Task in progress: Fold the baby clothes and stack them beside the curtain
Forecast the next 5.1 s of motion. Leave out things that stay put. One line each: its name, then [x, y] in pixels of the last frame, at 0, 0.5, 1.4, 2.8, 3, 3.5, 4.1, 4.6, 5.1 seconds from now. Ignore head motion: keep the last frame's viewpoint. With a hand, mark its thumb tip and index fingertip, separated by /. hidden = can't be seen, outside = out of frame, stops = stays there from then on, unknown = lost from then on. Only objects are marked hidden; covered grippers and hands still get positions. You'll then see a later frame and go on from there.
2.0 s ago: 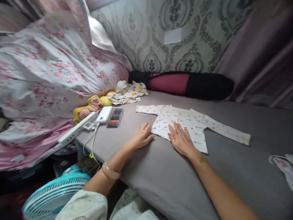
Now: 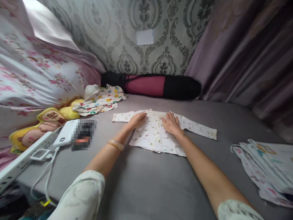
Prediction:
left hand: [145, 117]/[148, 115] [151, 118]/[149, 114] [182, 126]/[179, 117] [159, 117]/[160, 111] [157, 116]/[160, 112] [155, 117]/[159, 112] [154, 120]/[157, 115] [140, 118]/[140, 113] [116, 115]/[113, 115]
right hand: [162, 117]/[167, 113] [172, 114]/[172, 110] [210, 118]/[214, 118] [185, 109]/[181, 108] [184, 113]/[181, 111] [170, 118]/[176, 115] [169, 118]/[176, 114] [149, 120]/[153, 114] [148, 116]/[150, 114]

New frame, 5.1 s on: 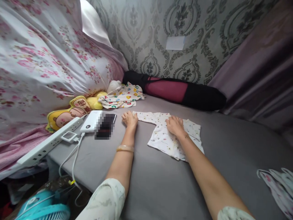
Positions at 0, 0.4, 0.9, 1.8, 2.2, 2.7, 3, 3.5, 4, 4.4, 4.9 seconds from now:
left hand: [136, 114]/[131, 113] [137, 115]/[135, 114] [123, 125]/[120, 121] [101, 133]/[106, 128] [133, 115]/[131, 114] [138, 114]/[136, 115] [140, 108]/[137, 107] [158, 103]/[158, 106] [162, 117]/[163, 110] [164, 121]/[164, 115] [166, 120]/[166, 115]
right hand: [167, 120]/[167, 119] [159, 118]/[157, 116] [155, 118]/[158, 115] [156, 118]/[158, 115] [156, 118]/[158, 115] [156, 118]/[158, 114] [154, 117]/[157, 114] [178, 117]/[173, 117] [179, 119]/[177, 118] [185, 124]/[185, 114] [186, 125]/[185, 117]

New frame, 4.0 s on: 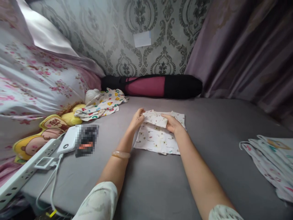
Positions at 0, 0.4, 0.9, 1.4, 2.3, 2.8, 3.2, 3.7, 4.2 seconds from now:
left hand: [144, 115]/[145, 108] [148, 119]/[148, 113] [149, 118]/[149, 112] [154, 121]/[153, 115] [154, 119]/[151, 113] [151, 118]/[148, 113] [149, 118]/[147, 114] [143, 126]/[142, 127] [142, 127]/[140, 126]
right hand: [161, 113]/[159, 113] [168, 116]/[168, 107] [169, 117]/[168, 109] [156, 121]/[155, 115] [164, 118]/[166, 113] [171, 117]/[176, 113] [172, 117]/[177, 114] [170, 139]/[171, 130] [170, 142]/[170, 132]

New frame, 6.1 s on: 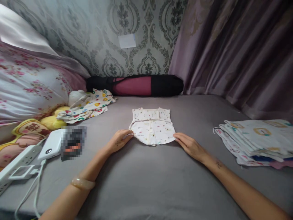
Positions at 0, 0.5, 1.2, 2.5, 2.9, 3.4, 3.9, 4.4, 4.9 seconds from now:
white patterned baby shirt: [152, 126] [152, 126] [153, 115] [152, 115] stops
left hand: [132, 135]/[135, 135] [132, 136]/[135, 134] [136, 108]/[137, 108] [136, 112]/[138, 110] [149, 113]/[151, 111] [150, 114]/[149, 110] [151, 114]/[149, 110] [147, 113]/[141, 109] [142, 112]/[136, 109]
right hand: [178, 140]/[172, 136] [177, 138]/[171, 137] [169, 108]/[169, 107] [167, 111]/[166, 107] [151, 116]/[150, 110] [152, 115]/[150, 110] unknown

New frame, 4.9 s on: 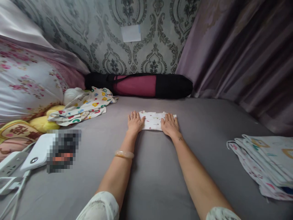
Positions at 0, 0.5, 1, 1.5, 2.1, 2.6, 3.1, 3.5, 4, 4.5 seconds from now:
left hand: [144, 117]/[138, 113] [140, 117]/[134, 113] [145, 118]/[140, 113] [149, 118]/[145, 113] [137, 107]/[140, 110] [128, 106]/[132, 107] [126, 106]/[131, 106] [128, 106]/[132, 107] [149, 119]/[149, 116] [148, 118]/[145, 113]
right hand: [163, 119]/[167, 114] [169, 119]/[174, 115] [163, 118]/[167, 114] [157, 119]/[158, 113] [147, 119]/[148, 114] [141, 119]/[142, 113] [131, 119]/[133, 112] [132, 120]/[133, 112] [151, 121]/[151, 115] [161, 121]/[161, 114]

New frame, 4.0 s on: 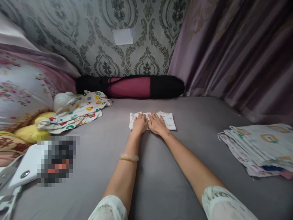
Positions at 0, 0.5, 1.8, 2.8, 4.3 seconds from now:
white patterned baby shirt: [152, 121] [151, 121] [152, 121] [156, 114] [155, 135]
left hand: [146, 119]/[146, 116] [145, 118]/[142, 114] [137, 116]/[138, 113] [136, 111]/[135, 109] [154, 136]/[153, 127]
right hand: [149, 121]/[148, 115] [158, 120]/[158, 114] [164, 116]/[162, 112] [174, 111]/[171, 110] [157, 136]/[154, 126]

